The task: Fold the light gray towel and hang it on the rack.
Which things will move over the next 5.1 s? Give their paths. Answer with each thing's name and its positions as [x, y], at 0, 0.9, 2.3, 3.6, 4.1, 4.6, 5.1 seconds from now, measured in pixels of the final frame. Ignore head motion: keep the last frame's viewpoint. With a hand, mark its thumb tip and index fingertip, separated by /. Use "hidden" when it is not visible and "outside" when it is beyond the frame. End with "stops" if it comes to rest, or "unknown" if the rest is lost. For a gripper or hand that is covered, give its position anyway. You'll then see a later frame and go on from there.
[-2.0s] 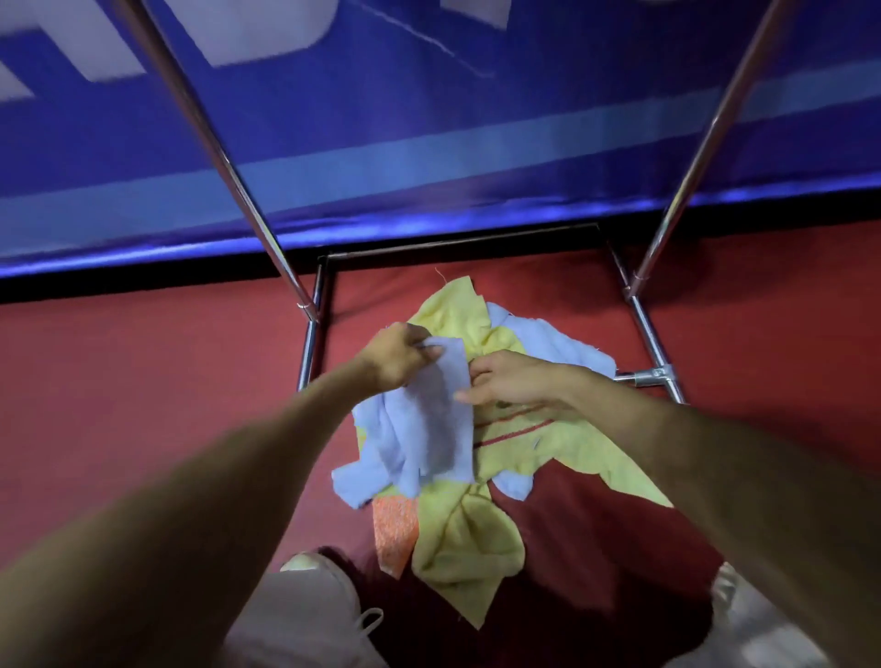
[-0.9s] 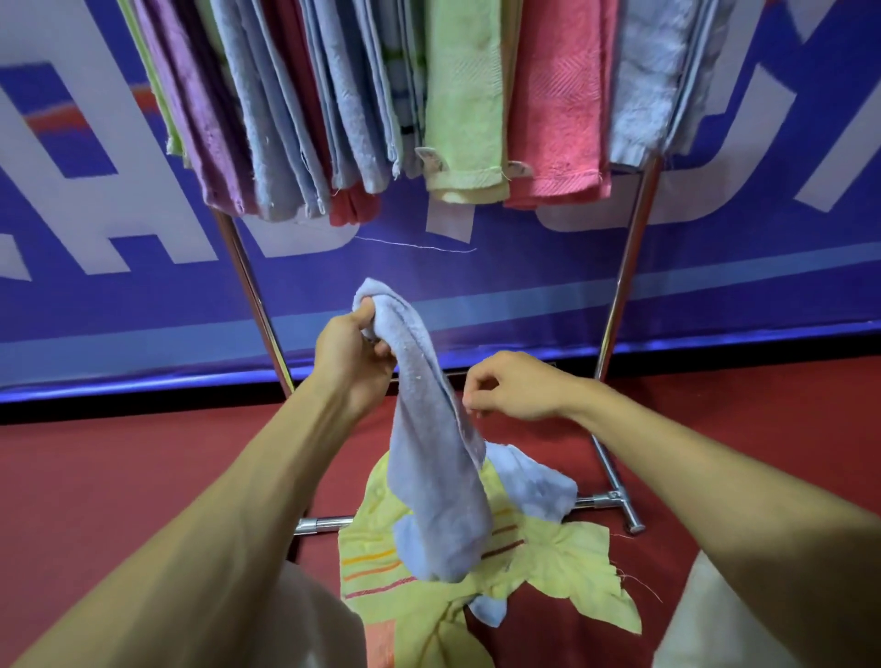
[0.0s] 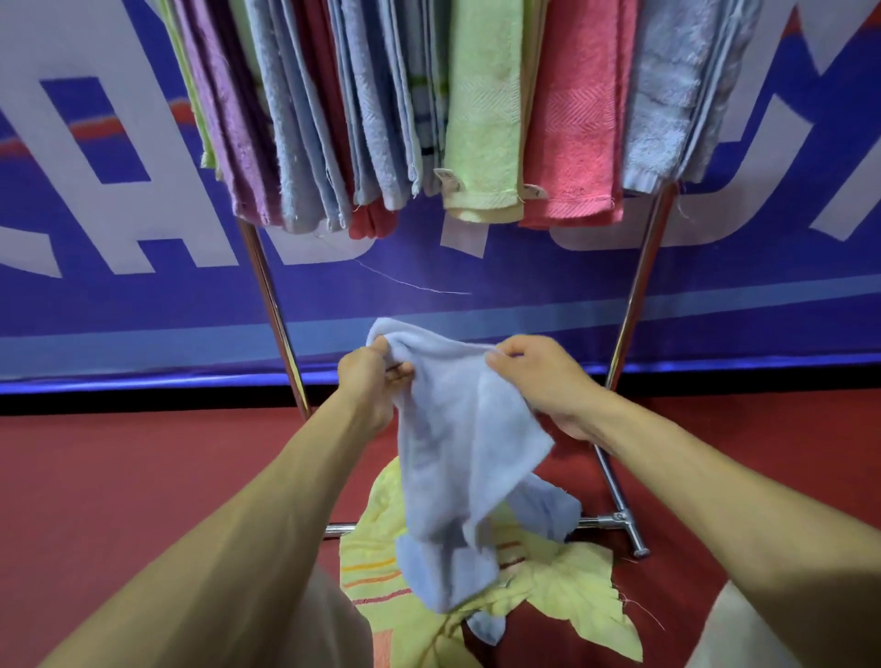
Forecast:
light gray-blue towel: [454, 448] [501, 471] [508, 442] [484, 485] [489, 488] [504, 476] [494, 476]
left hand: [388, 345]/[396, 346] [485, 353]/[486, 373] [482, 407]/[475, 433] [449, 370]/[461, 381] [474, 427]/[489, 359] [484, 376]/[452, 374] [462, 364]/[435, 374]
right hand: [486, 352]/[488, 367] [531, 330]/[532, 325] [590, 269]/[592, 286] [506, 394]/[486, 388] [514, 382]/[477, 389] [532, 353]/[526, 342] [518, 342]/[525, 347]

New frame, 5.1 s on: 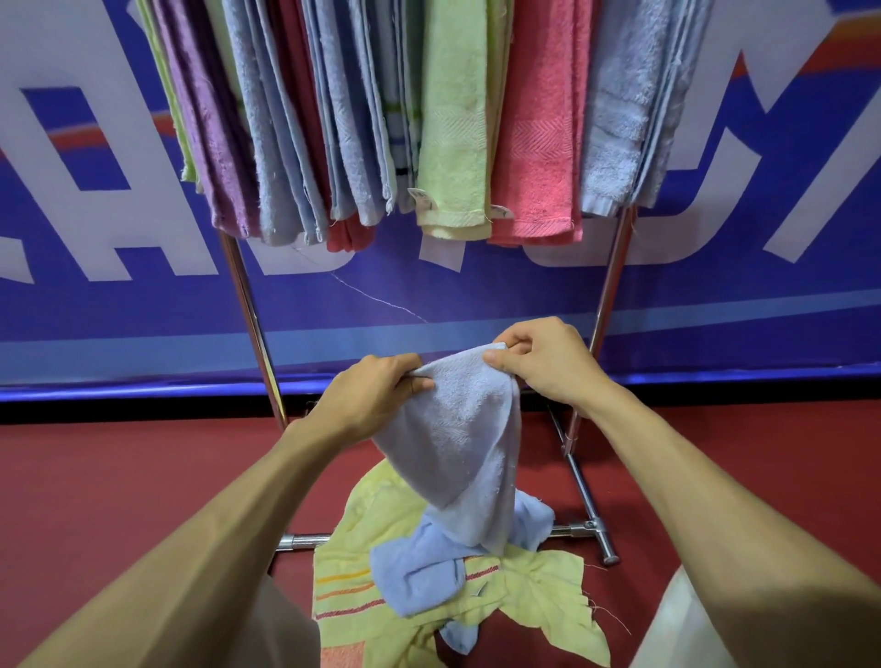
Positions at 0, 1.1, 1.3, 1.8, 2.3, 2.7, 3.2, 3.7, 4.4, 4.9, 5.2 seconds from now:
light gray-blue towel: [461, 482] [437, 383] [409, 299] [387, 210] [432, 347] [452, 483] [458, 495] [460, 506] [471, 502] [459, 497] [450, 491]
left hand: [432, 373]/[406, 383] [338, 139]/[314, 154] outside outside [322, 56]/[321, 72] [393, 344]/[392, 356] [417, 359]/[416, 370] [440, 367]/[444, 367] [418, 390]/[420, 342] [441, 366]/[451, 362] [441, 344]/[452, 349]
right hand: [485, 353]/[492, 358] [514, 90]/[516, 82] outside outside [511, 58]/[499, 63] [503, 338]/[501, 346] [485, 364]/[478, 360] [455, 362]/[452, 364] [468, 367]/[458, 363] [478, 353]/[468, 354] [470, 341]/[468, 337]

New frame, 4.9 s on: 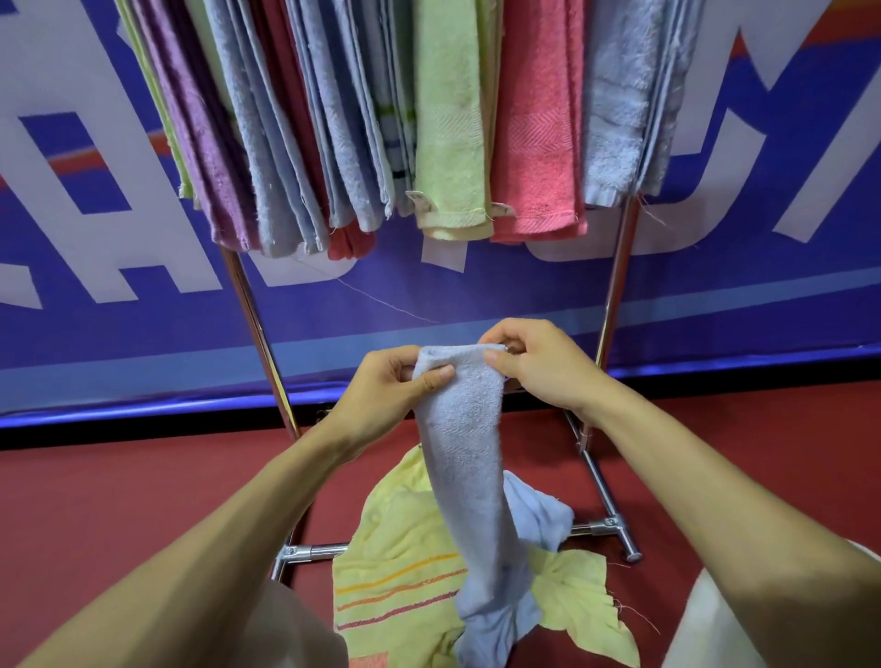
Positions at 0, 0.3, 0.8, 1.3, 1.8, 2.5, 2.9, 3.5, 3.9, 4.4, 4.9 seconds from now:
light gray-blue towel: [475, 503] [466, 497] [437, 486] [434, 434] [470, 268] [481, 324] [489, 398] [472, 429] [480, 424] [468, 421] [452, 424]
left hand: [449, 370]/[460, 365] [448, 347]/[459, 352] [402, 314]/[413, 315] [360, 225]/[377, 229] outside [364, 45]/[380, 53] [357, 220]/[367, 210] [418, 383]/[431, 392] [469, 391]/[472, 382] [437, 342]/[444, 348] [408, 345]/[418, 358]
right hand: [486, 354]/[476, 356] [477, 342]/[475, 338] [441, 390]/[433, 380] [431, 284]/[427, 296] outside/[487, 14] [492, 246]/[456, 277] [493, 346]/[484, 361] [459, 319]/[467, 328] [493, 320]/[489, 318] [486, 344]/[464, 367] [458, 365]/[448, 359]

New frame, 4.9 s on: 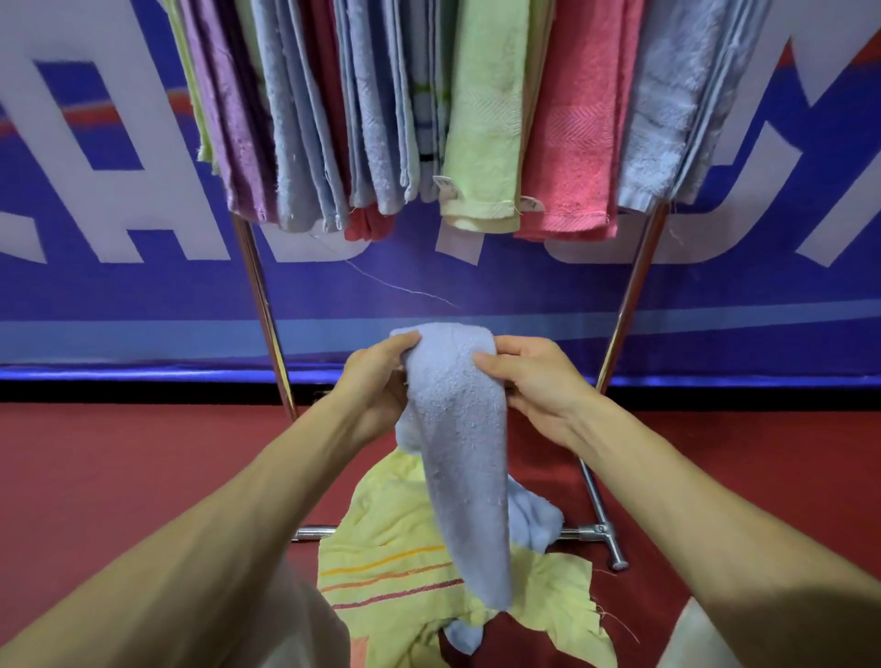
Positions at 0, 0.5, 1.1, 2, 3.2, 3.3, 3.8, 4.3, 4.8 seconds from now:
light gray-blue towel: [458, 420] [494, 401] [462, 425] [436, 79] outside outside outside outside outside
left hand: [420, 335]/[428, 349] [476, 376]/[481, 371] [453, 344]/[465, 342] outside outside outside outside outside [411, 52]/[428, 85]
right hand: [471, 360]/[461, 353] [497, 343]/[492, 312] [484, 365]/[486, 340] outside outside outside outside outside outside/[438, 46]

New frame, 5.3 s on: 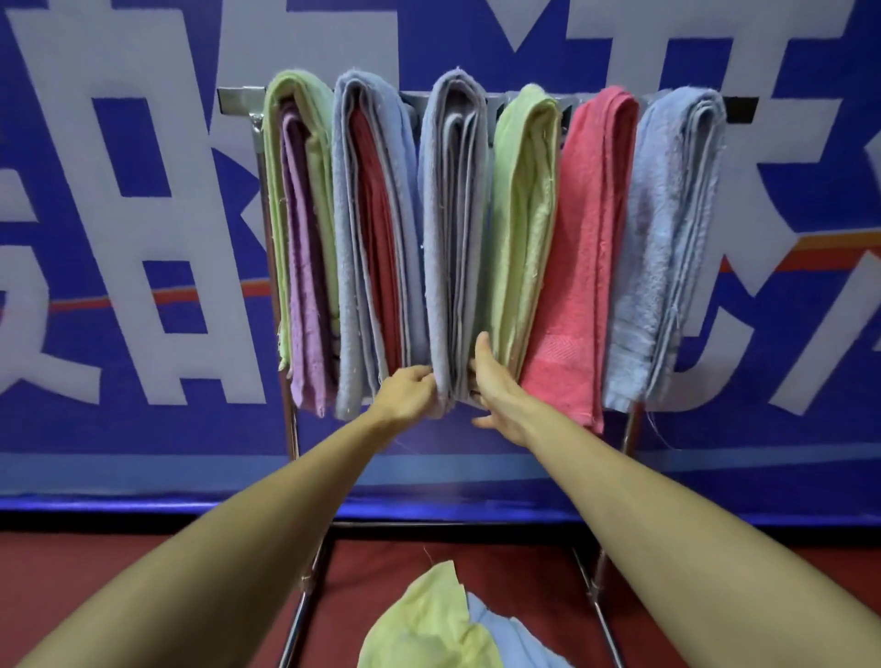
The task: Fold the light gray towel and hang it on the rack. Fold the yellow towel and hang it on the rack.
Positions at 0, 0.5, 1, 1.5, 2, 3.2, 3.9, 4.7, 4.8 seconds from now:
light gray-blue towel: [449, 241] [432, 340] stops
yellow towel with red and orange stripes: [424, 627] [424, 627] [424, 627] outside outside outside outside [481, 615] [489, 626]
left hand: [432, 384]/[448, 403] [462, 515]/[480, 519] outside outside outside [517, 580]/[526, 566] [530, 542]/[531, 559] [462, 510]/[434, 523] [489, 537]/[454, 549]
right hand: [479, 330]/[470, 360] [503, 535]/[506, 551] outside outside outside [516, 559]/[530, 535] [526, 587]/[531, 560] [540, 528]/[547, 549] [549, 522]/[554, 541]

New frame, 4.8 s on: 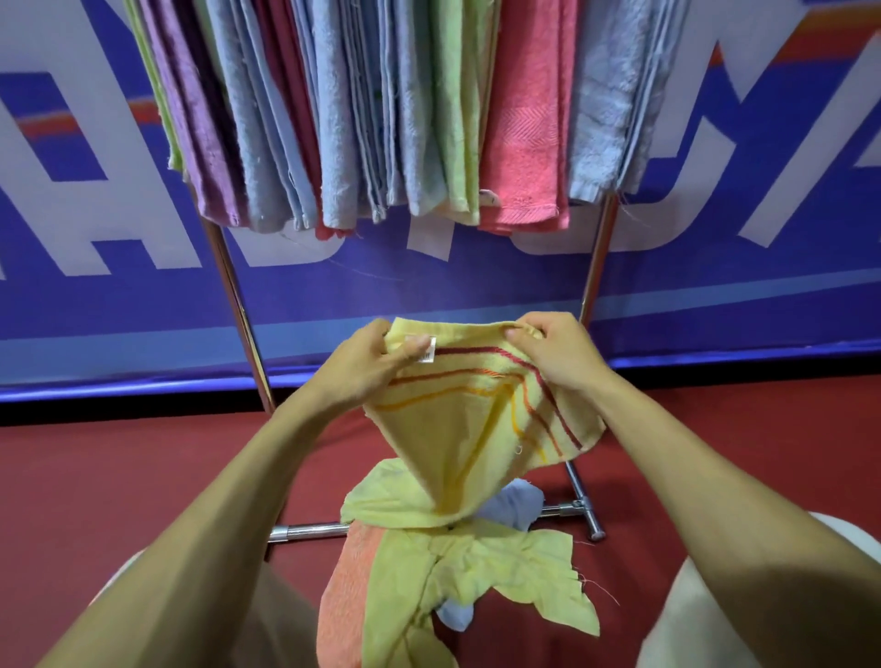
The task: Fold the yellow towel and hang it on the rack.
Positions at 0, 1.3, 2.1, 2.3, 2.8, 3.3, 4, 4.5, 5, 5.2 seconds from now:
yellow towel with red and orange stripes: [447, 434] [415, 404] [437, 438] [443, 436] [465, 445] [459, 448] [407, 416] [408, 408] [413, 408] [400, 369]
left hand: [437, 336]/[404, 357] [347, 332]/[352, 338] [393, 319]/[406, 323] [418, 308]/[424, 325] [461, 338]/[469, 347] [461, 354]/[460, 354] [364, 278]/[376, 306] [389, 272]/[382, 283] [370, 288]/[368, 292] [341, 189]/[347, 198]
right hand: [504, 328]/[509, 345] [529, 315]/[525, 302] [492, 353]/[476, 347] [475, 341]/[472, 344] [455, 340]/[465, 342] [452, 342]/[469, 341] [465, 348]/[479, 365] [494, 334]/[494, 330] [498, 282]/[505, 284] [491, 201]/[486, 206]

